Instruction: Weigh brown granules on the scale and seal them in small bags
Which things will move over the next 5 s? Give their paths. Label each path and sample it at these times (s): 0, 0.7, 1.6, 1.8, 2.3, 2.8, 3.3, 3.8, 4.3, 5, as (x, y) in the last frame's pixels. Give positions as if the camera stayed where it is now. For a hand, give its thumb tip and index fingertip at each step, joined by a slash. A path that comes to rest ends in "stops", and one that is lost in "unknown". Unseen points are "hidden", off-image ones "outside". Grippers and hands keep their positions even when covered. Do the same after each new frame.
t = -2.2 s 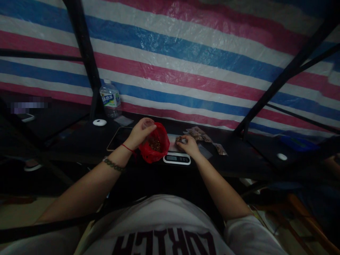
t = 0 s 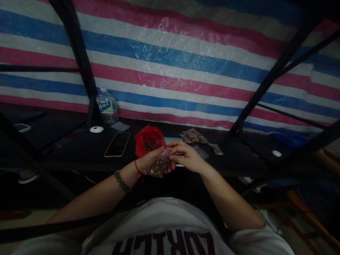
red plastic bag of granules: (149, 140) (149, 140) (149, 140) (149, 140) (149, 140) (149, 140) (149, 140) (149, 140) (151, 147) (148, 147)
small clear zip bag: (159, 164) (175, 152) (174, 152) (174, 151) (173, 153) (173, 160) (176, 153) (178, 148) (208, 144) (209, 147)
left hand: (164, 145)/(173, 162) (177, 159)/(178, 153) (169, 143)/(165, 144) (170, 144)/(166, 144) (171, 147)/(169, 147) (173, 151)/(172, 151) (170, 147)/(168, 148) (168, 143)/(167, 143) (151, 145)/(154, 147) (157, 156)/(157, 148)
right hand: (171, 156)/(170, 156) (181, 149)/(180, 145) (180, 143)/(180, 144) (179, 144)/(179, 144) (177, 147)/(176, 148) (174, 152)/(173, 152) (178, 145)/(179, 147) (176, 153)/(175, 145) (209, 144)/(212, 144) (179, 144)/(179, 136)

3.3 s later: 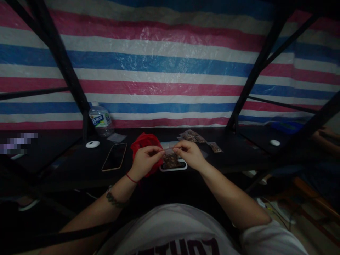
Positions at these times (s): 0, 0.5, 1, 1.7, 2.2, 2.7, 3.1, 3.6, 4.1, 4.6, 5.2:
red plastic bag of granules: (146, 145) (146, 145) (148, 155) (146, 156) (145, 156) (145, 157) stops
small clear measuring cup: hidden hidden (172, 149) (172, 149) (173, 149) (168, 151) (154, 155) (150, 153) (148, 152) (147, 149) (150, 150)
small clear zip bag: (170, 159) (172, 154) (205, 144) stops
left hand: (165, 153)/(164, 154) (163, 150)/(162, 150) (147, 153)/(152, 154) (156, 163)/(155, 155) (152, 158)/(154, 157) (150, 163)/(151, 160) (150, 160)/(151, 159) (150, 163)/(150, 159) (148, 154)/(149, 152) (145, 149)/(149, 145) (146, 153)/(150, 152)
right hand: (173, 150)/(174, 152) (171, 159)/(170, 150) (207, 143)/(210, 143) (176, 148)/(175, 140) (174, 151)/(173, 145) (166, 155)/(165, 147) (155, 159)/(152, 153) (155, 156)/(152, 157) (151, 157)/(150, 155) (145, 157)/(144, 149) (152, 156)/(147, 149)

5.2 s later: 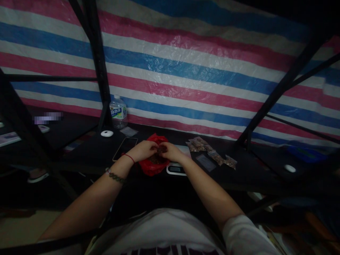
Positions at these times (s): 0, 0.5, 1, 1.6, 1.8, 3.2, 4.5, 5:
red plastic bag of granules: (154, 157) (155, 152) (152, 142) (154, 155) (156, 152) (156, 155) (159, 155) (161, 156)
small clear measuring cup: (161, 149) (162, 147) (163, 138) hidden hidden (160, 151) (188, 150) (186, 151)
left hand: (158, 151)/(161, 151) (157, 171)/(154, 167) (137, 151)/(143, 151) (146, 173)/(143, 147) unknown
right hand: (161, 155)/(158, 148) (161, 153)/(160, 146) (161, 143)/(162, 136) (164, 153)/(160, 148) (162, 154)/(158, 152) (159, 157)/(156, 150) (184, 152)/(186, 146) (201, 160)/(201, 158)

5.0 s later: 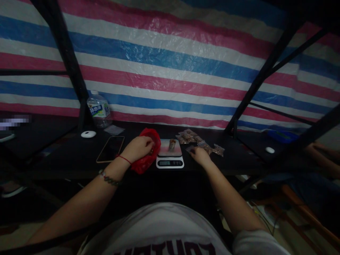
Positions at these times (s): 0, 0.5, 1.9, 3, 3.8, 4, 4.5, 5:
small clear measuring cup: (172, 145) (172, 145) (172, 145) hidden (171, 145) (173, 144) (166, 136) (163, 140)
small clear zip bag: (191, 150) (183, 138) (167, 155) (164, 155) (155, 147) (152, 144) stops
left hand: (153, 143)/(152, 146) (161, 144)/(162, 140) (169, 151)/(167, 154) (169, 166)/(172, 142) (160, 155)/(161, 140) (158, 151)/(156, 138) (160, 148)/(158, 141) (159, 147)/(157, 140)
right hand: (191, 152)/(191, 150) (186, 139)/(184, 141) (168, 152)/(163, 154) (167, 158)/(164, 155) (173, 143)/(172, 138) (171, 145)/(174, 136) (163, 143)/(165, 131) (159, 146)/(158, 138)

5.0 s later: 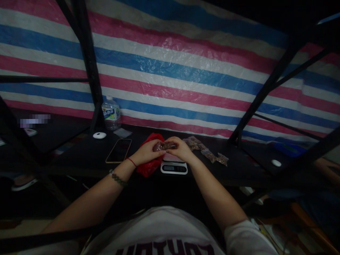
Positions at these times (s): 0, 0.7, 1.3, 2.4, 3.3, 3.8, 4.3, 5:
small clear measuring cup: (170, 145) (166, 138) (155, 151) hidden (159, 146) (177, 150) stops
small clear zip bag: (159, 147) (154, 142) (132, 158) (138, 156) (134, 156) (134, 147) (142, 166) (141, 165)
left hand: (165, 152)/(164, 145) (160, 143)/(159, 134) (139, 156)/(139, 152) (142, 155)/(142, 151) (139, 156)/(138, 154) (142, 147)/(142, 140) (145, 170)/(151, 168) (144, 170)/(148, 170)
right hand: (166, 151)/(165, 143) (164, 143)/(161, 128) (156, 151)/(153, 151) (152, 154)/(147, 151) (158, 153)/(156, 145) (177, 153)/(177, 146) (155, 152)/(148, 153) (152, 160)/(148, 160)

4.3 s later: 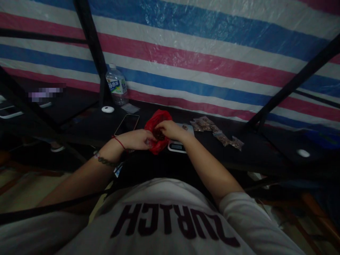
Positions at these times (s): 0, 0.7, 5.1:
right hand: (162, 130)/(155, 131) (160, 138)/(156, 138) (179, 121)/(175, 121)

